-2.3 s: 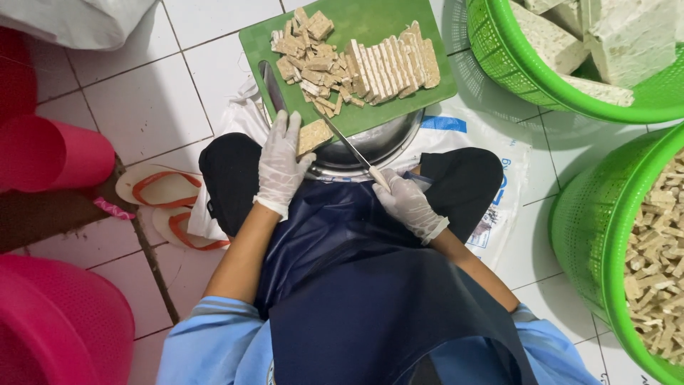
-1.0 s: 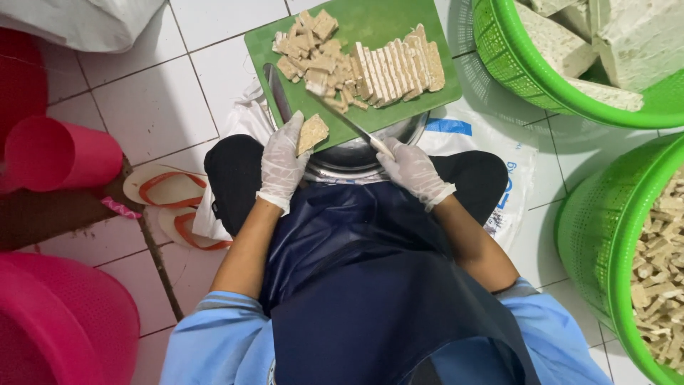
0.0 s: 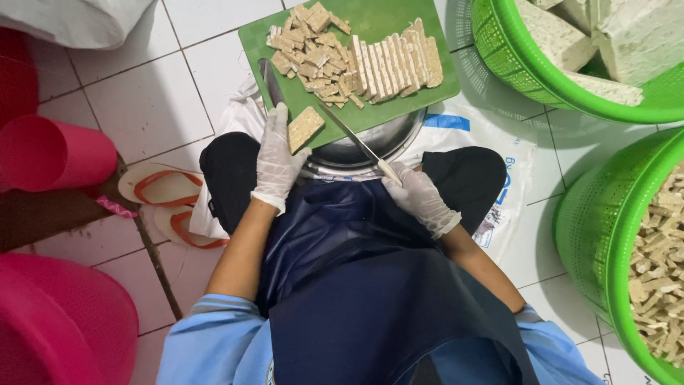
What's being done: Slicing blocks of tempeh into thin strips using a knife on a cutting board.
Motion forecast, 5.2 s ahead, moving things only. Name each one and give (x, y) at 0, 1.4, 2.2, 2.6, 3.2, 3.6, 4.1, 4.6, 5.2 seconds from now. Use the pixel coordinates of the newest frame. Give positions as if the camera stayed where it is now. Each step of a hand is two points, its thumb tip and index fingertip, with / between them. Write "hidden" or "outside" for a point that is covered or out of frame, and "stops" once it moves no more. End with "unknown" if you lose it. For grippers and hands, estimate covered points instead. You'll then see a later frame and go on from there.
white-handled knife: (362, 147) (350, 142) (347, 143) (348, 139) (345, 138) (344, 141) (343, 134) (345, 140) (339, 131)
small stack of tempeh slices: (305, 127) (311, 120) (309, 116) (309, 113) (309, 113) (309, 112) (310, 109) (302, 113) (303, 113)
left hand: (310, 150)/(282, 101) (309, 139)/(293, 105) (309, 135)/(291, 100) (310, 132)/(291, 97) (312, 131)/(293, 96) (312, 131)/(292, 95) (314, 126)/(294, 91) (302, 124)/(288, 108) (305, 121)/(290, 108)
right hand: (382, 179)/(387, 171) (367, 174)/(378, 178) (362, 175)/(374, 175) (366, 177)/(377, 176) (364, 169)/(372, 178) (365, 176)/(370, 172) (360, 165)/(370, 169) (363, 177)/(371, 174) (361, 166)/(366, 173)

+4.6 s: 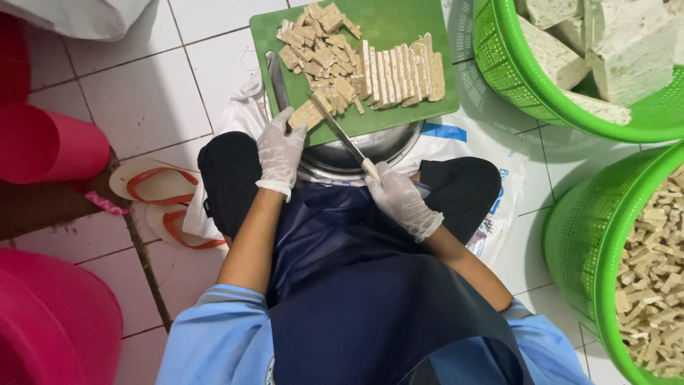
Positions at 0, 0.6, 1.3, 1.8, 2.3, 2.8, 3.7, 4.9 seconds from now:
white-handled knife: (348, 143) (343, 133) (337, 141) (339, 137) (337, 131) (336, 137) (339, 123) (333, 137)
left hand: (305, 125)/(291, 109) (308, 123)/(293, 108) (309, 122)/(294, 110) (310, 118)/(295, 106) (312, 117)/(298, 105) (309, 117)/(298, 109) (317, 129)/(292, 90) (302, 113)/(293, 102)
right hand: (365, 180)/(372, 177) (363, 169)/(367, 177) (352, 169)/(362, 171) (355, 173)/(365, 172) (353, 165)/(358, 175) (355, 172)/(363, 170) (358, 162)/(362, 158) (352, 176)/(361, 172)

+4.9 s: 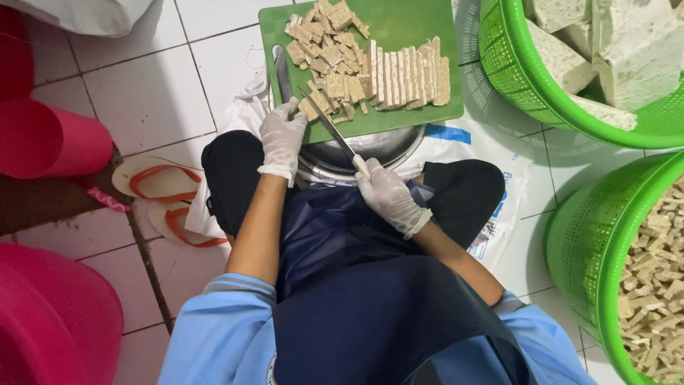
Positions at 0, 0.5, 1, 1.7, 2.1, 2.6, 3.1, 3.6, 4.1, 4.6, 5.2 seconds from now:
white-handled knife: (338, 137) (331, 131) (334, 134) (329, 133) (344, 121) (358, 105) (364, 137) (418, 133) (438, 143) (429, 147) (414, 146)
pile of cut tempeh strips: (329, 58) (329, 58) (329, 58) (329, 58) (331, 60) (332, 58) (332, 56) (333, 58) (339, 69) (342, 60) (336, 54)
left hand: (307, 112)/(298, 101) (309, 112)/(302, 104) (306, 107)/(299, 105) (305, 109)/(299, 104) (307, 88)/(304, 80) (308, 70)/(286, 50) (337, 78)/(285, 45) (317, 62)/(295, 40) outside (372, 24)/(364, 44) (409, 69)/(351, 17)
right hand: (356, 176)/(365, 173) (345, 162)/(353, 164) (350, 171)/(359, 170) (344, 164)/(353, 167) (363, 154)/(363, 162) (378, 152)/(388, 140) (386, 173)/(395, 163) (430, 183)/(429, 165) (448, 194)/(441, 183) (439, 191)/(436, 202) (421, 186)/(425, 170)

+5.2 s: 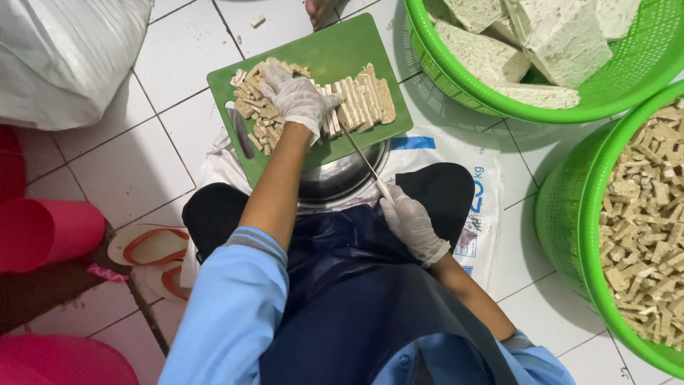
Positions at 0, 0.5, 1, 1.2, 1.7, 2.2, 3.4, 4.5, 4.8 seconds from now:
white-handled knife: (369, 166) (364, 161) (367, 153) (367, 155) (365, 156) (366, 155) (311, 159) (285, 138) (304, 160)
thick stack of tempeh slices: (332, 107) (332, 107) (337, 107) (336, 106) (330, 109) (329, 104) (238, 142) (252, 154) (260, 164)
pile of cut tempeh strips: (269, 104) (270, 108) (270, 108) (270, 108) (270, 108) (270, 108) (270, 108) (284, 95) (287, 95)
left hand: (346, 98)/(283, 65) (347, 107)/(293, 78) (339, 89)/(295, 79) (340, 91)/(306, 79) (341, 104)/(330, 76) (335, 118)/(331, 102) (233, 133)/(216, 132) (245, 156)/(225, 147) (264, 176)/(241, 154)
right hand: (383, 201)/(384, 185) (380, 196)/(371, 193) (381, 189)/(375, 185) (380, 189)/(374, 183) (377, 191)/(373, 180) (378, 193)/(377, 179) (338, 178)/(338, 166) (310, 169)/(310, 169) (329, 187)/(331, 186)

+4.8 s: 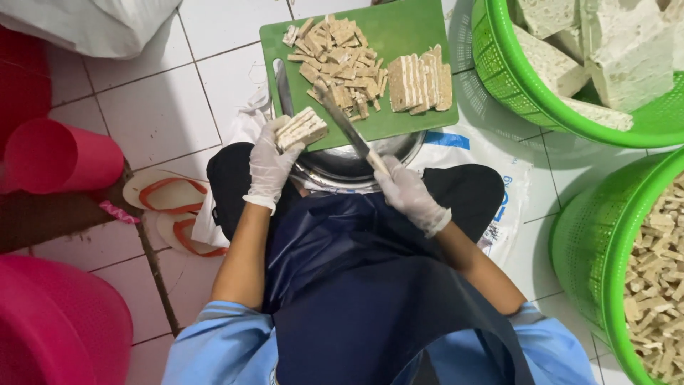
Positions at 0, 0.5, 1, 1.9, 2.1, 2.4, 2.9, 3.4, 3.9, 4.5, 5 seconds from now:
white-handled knife: (352, 133) (345, 154) (359, 146) (360, 149) (355, 150) (356, 158) (359, 146) (351, 150) (349, 147) (353, 143) (346, 141)
thick stack of tempeh slices: (300, 129) (309, 129) (314, 121) (314, 125) (313, 127) (312, 128) (313, 129) (311, 129) (313, 126) stops
left hand: (305, 142)/(286, 115) (310, 147)/(298, 117) (315, 142)/(307, 112) (318, 145)/(301, 95) (313, 149)/(295, 108) (309, 148)/(292, 108) (309, 150)/(294, 109) (307, 149)/(296, 112) (311, 145)/(299, 111) stops
right hand: (373, 165)/(372, 164) (357, 192)/(363, 182) (370, 187)/(376, 172) (371, 186)/(376, 172) (366, 187)/(371, 174) (358, 187)/(364, 172) (363, 184)/(370, 170) (364, 184)/(369, 172) (363, 177)/(371, 171) (369, 177)/(379, 175) (364, 176)/(375, 177)

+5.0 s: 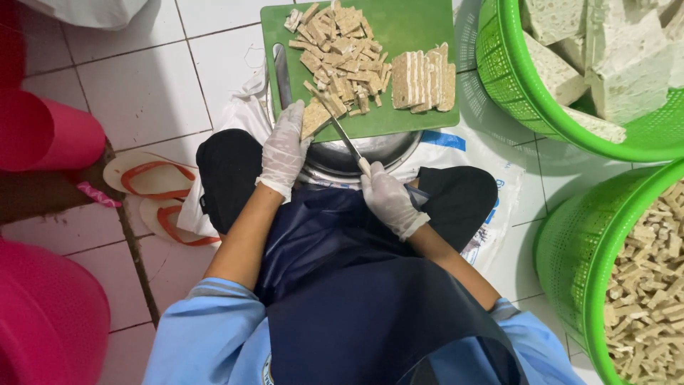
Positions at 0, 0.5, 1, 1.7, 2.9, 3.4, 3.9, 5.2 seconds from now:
left hand: (312, 138)/(302, 101) (316, 139)/(296, 96) (311, 140)/(300, 102) (313, 135)/(300, 98) (317, 132)/(304, 96) (319, 133)/(285, 92) (310, 128)/(294, 103) (312, 122)/(298, 102)
right hand: (363, 176)/(373, 177) (367, 178)/(376, 175) (357, 185)/(368, 183) (363, 185)/(374, 178) (358, 181)/(368, 178) (358, 177)/(366, 172) (359, 181)/(364, 173) (346, 172)/(355, 172)

